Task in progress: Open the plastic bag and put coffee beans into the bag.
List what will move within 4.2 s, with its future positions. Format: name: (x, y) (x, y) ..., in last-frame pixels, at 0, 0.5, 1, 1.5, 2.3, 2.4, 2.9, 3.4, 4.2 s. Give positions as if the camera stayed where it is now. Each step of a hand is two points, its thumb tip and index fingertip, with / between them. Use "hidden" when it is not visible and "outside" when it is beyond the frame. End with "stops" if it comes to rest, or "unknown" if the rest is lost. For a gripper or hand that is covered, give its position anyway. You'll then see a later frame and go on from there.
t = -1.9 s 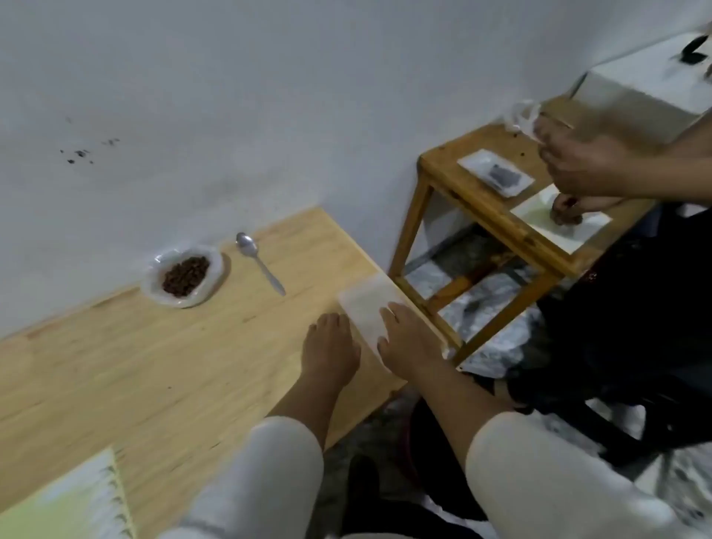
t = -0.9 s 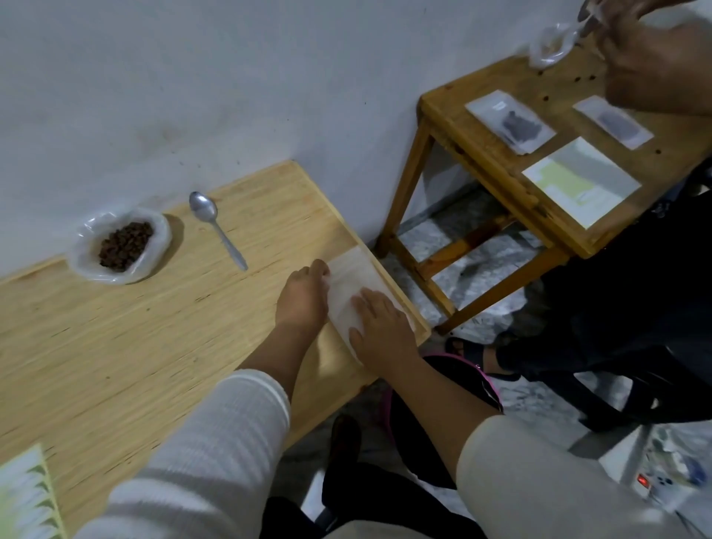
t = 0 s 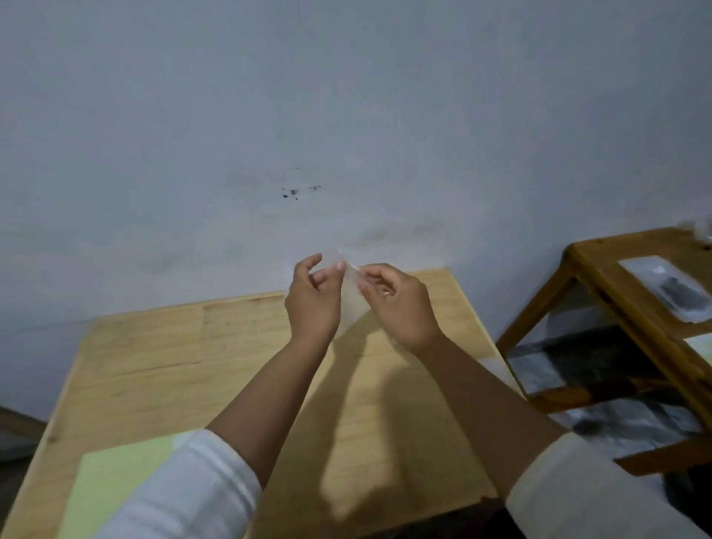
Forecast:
metal spoon: (375, 299) (375, 299) (375, 299) (375, 299) (375, 299) (375, 299) (378, 302) (375, 307) (359, 290)
translucent zip bag: (352, 291) (309, 285) (317, 272) (308, 276) (284, 295) (282, 298) (276, 323) (282, 327) (293, 330)
left hand: (340, 262)/(322, 255) (301, 275)/(300, 261) (306, 263)/(303, 247) (289, 269)/(287, 258) (304, 308)/(270, 255) (301, 313)/(266, 261) (304, 325)/(256, 288) (310, 331)/(261, 293) (317, 332)/(265, 296)
right hand: (361, 282)/(357, 274) (309, 285)/(309, 266) (319, 269)/(308, 259) (318, 270)/(308, 264) (301, 283)/(286, 275) (301, 281)/(289, 275) (379, 314)/(377, 322) (385, 319)/(376, 314) (367, 273)/(359, 280)

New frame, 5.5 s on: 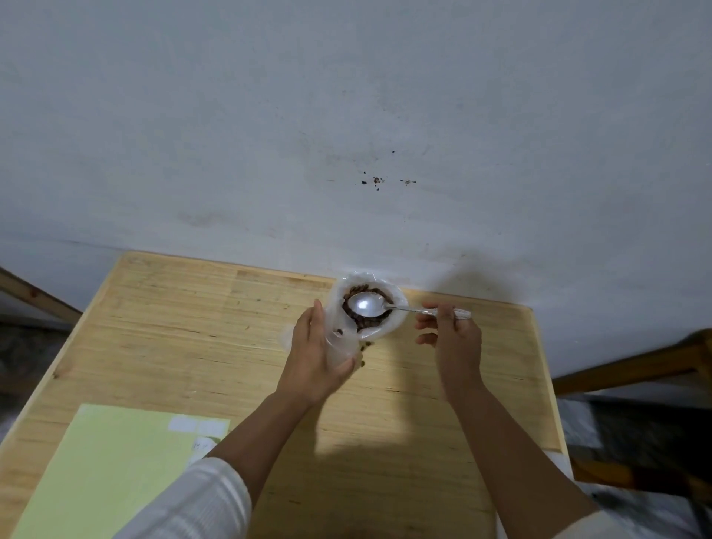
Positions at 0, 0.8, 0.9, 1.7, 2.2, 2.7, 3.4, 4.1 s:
metal spoon: (406, 309) (407, 312) (408, 312) (395, 315) (402, 309) (398, 319) (447, 336) (441, 336)
translucent zip bag: (336, 342) (335, 337) (334, 335) (334, 334) (338, 334) (335, 329) (339, 344) (354, 339)
left hand: (365, 349)/(314, 294) (362, 346)/(314, 293) (363, 346)/(315, 292) (359, 345)/(313, 292) (365, 343)/(316, 290) (360, 342)/(308, 287) (367, 364)/(316, 301) (386, 366)/(328, 293)
right hand: (443, 305)/(423, 307) (447, 310)/(427, 312) (447, 306)/(428, 310) (422, 313)/(405, 315) (436, 300)/(419, 305) (418, 323)/(415, 317) (455, 353)/(454, 353) (368, 321)/(363, 316)

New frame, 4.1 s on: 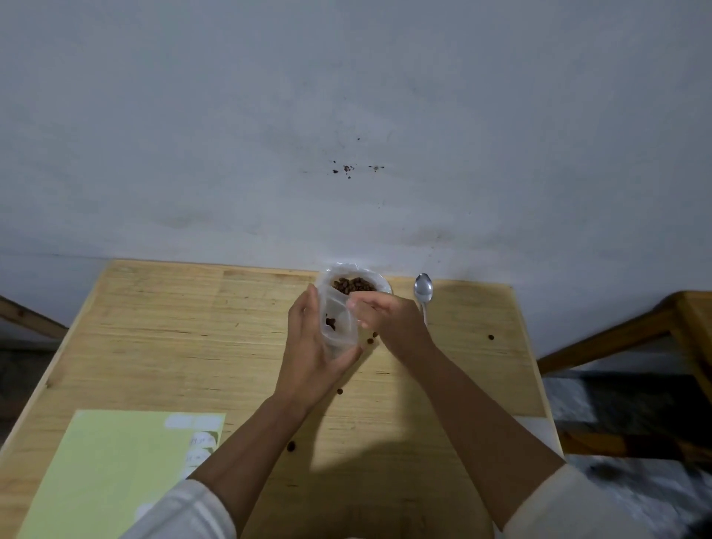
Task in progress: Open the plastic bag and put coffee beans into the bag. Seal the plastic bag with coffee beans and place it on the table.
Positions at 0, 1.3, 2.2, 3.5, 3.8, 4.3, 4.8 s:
translucent zip bag: (337, 320) (284, 339) (257, 449) (266, 457) stops
translucent zip bag: (534, 447) (534, 447) (534, 447) (534, 447) (534, 447) (534, 447) (522, 477)
left hand: (369, 344)/(310, 279) (263, 282)/(262, 283) (244, 398)/(245, 376) (393, 438)/(394, 420) (474, 454)/(473, 416) (493, 435)/(490, 407) (499, 432)/(510, 423)
right hand: (349, 303)/(345, 299) (317, 286)/(321, 281) (276, 411)/(271, 403) (420, 447)/(429, 430) (511, 482)/(524, 449) (512, 494)/(515, 462) (519, 479)/(526, 445)

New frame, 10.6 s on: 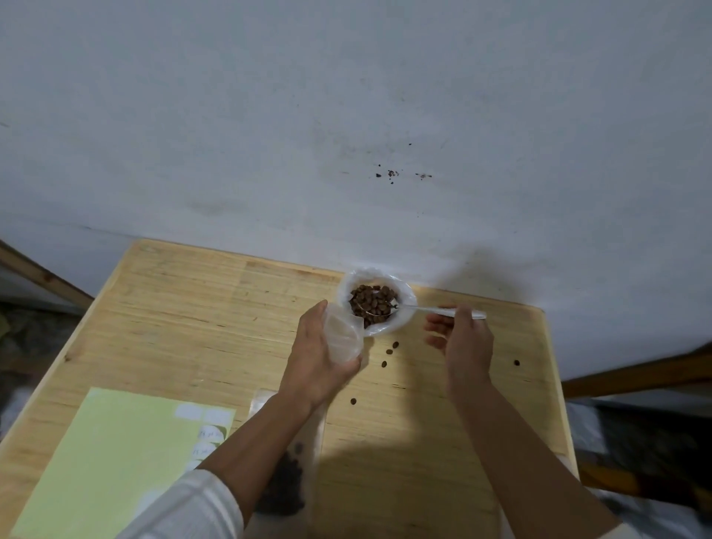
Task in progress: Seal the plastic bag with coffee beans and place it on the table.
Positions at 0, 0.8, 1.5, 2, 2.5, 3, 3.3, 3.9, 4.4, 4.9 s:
metal spoon: (421, 309) (405, 313) (421, 304) (407, 306) (400, 312) (418, 339) (458, 345) (458, 359) stops
translucent zip bag: (343, 335) (345, 334) (348, 333) (348, 335) (349, 334) (347, 333) (349, 345) (359, 348) (368, 362) (327, 394)
left hand: (369, 352)/(323, 296) (372, 350)/(326, 294) (374, 349)/(328, 293) (375, 349)/(329, 293) (375, 344)/(329, 292) (373, 354)/(328, 296) (377, 361)/(332, 302) (387, 371)/(342, 301) (372, 341)/(345, 284) (303, 317)/(299, 298)
right hand: (462, 305)/(441, 307) (436, 313)/(418, 316) (459, 286)/(435, 302) (437, 307)/(423, 310) (434, 300)/(418, 304) (430, 365)/(429, 353) (462, 362)/(464, 356) (445, 332)/(443, 331) (379, 312)/(377, 316) (381, 320)/(389, 320)

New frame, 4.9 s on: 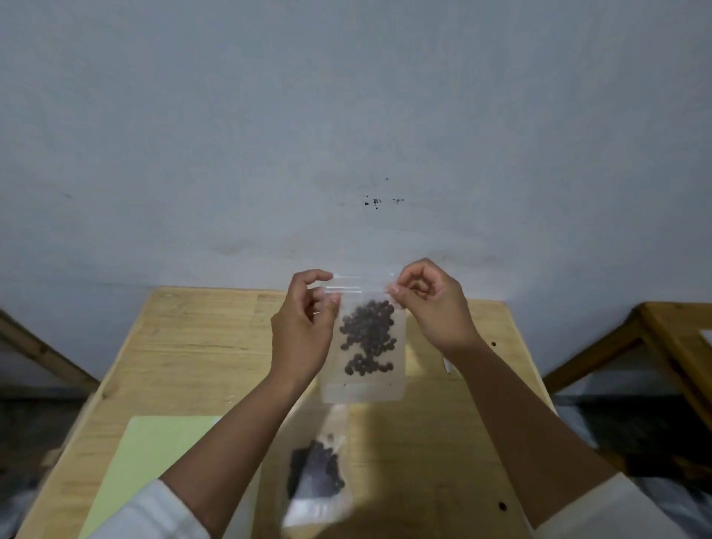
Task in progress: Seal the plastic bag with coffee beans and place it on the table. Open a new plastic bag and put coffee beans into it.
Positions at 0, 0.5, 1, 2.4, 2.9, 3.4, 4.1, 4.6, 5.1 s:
translucent zip bag: (365, 337) (340, 353) (329, 390) (316, 458) stops
translucent zip bag: (536, 460) (536, 460) (536, 460) (536, 460) (536, 460) (536, 460) (539, 436) (440, 343) (380, 324)
left hand: (337, 293)/(334, 277) (322, 302)/(326, 302) (326, 319)/(322, 316) (315, 434)/(315, 426) (450, 443)/(448, 431) (501, 427)/(494, 401) (507, 388)/(517, 387) (445, 316)/(418, 301) (373, 316)/(371, 307)
right hand: (390, 289)/(396, 286) (358, 305)/(359, 301) (330, 324)/(336, 321) (329, 438)/(332, 428) (508, 432)/(515, 414) (528, 474)/(528, 455) (555, 408)/(562, 385) (449, 341)/(447, 335) (365, 340)/(368, 325)

